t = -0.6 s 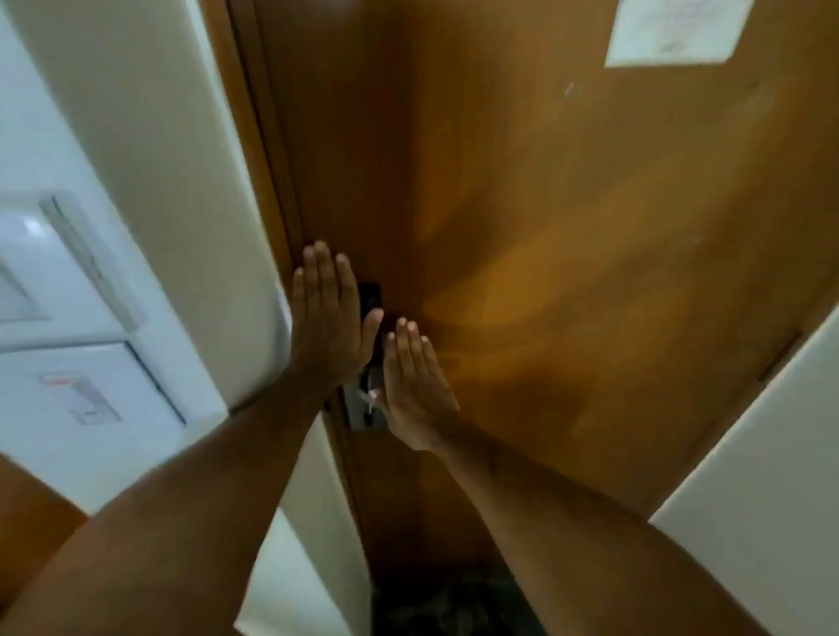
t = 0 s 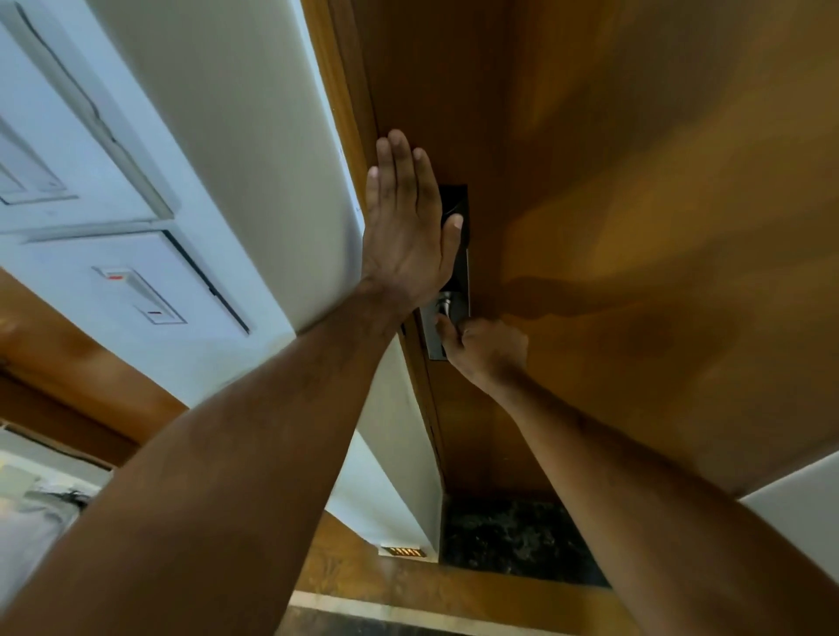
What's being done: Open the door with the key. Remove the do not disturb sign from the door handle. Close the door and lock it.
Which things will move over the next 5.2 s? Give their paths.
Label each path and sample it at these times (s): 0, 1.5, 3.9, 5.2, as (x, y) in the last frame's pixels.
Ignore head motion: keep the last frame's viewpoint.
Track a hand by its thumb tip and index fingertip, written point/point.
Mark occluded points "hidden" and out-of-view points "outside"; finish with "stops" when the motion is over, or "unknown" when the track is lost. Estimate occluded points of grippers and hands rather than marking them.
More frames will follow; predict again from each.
brown wooden door: (603, 223) hidden (703, 509) (657, 208)
white do not disturb sign: hidden outside (286, 450) (275, 345)
left hand: (454, 210)/(410, 153) outside (255, 420)/(288, 393) (217, 349)/(215, 351)

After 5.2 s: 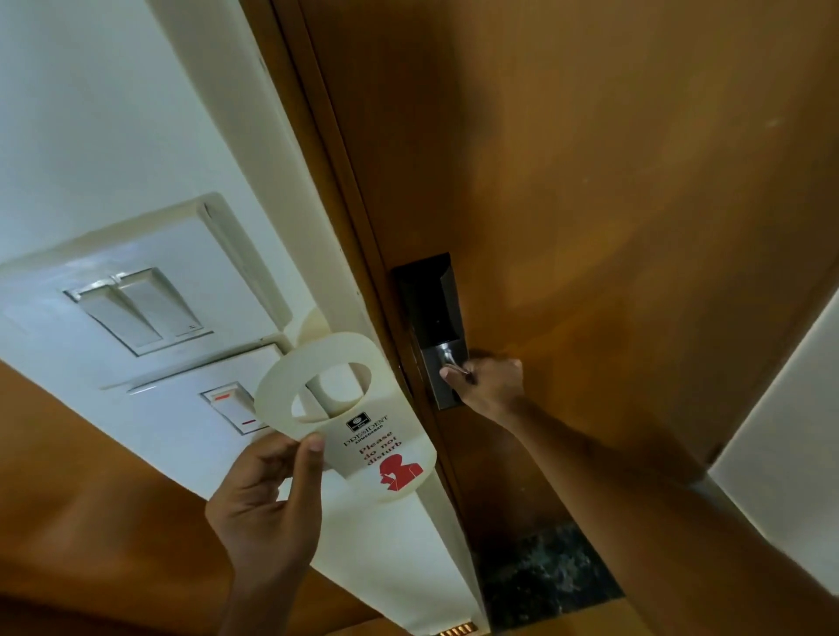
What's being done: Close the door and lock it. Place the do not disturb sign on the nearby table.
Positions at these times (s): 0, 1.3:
brown wooden door: (590, 236) (657, 271)
white do not disturb sign: (354, 420) (761, 594)
left hand: (306, 438)/(307, 440) (668, 616)/(625, 474)
right hand: (441, 366)/(470, 391) outside

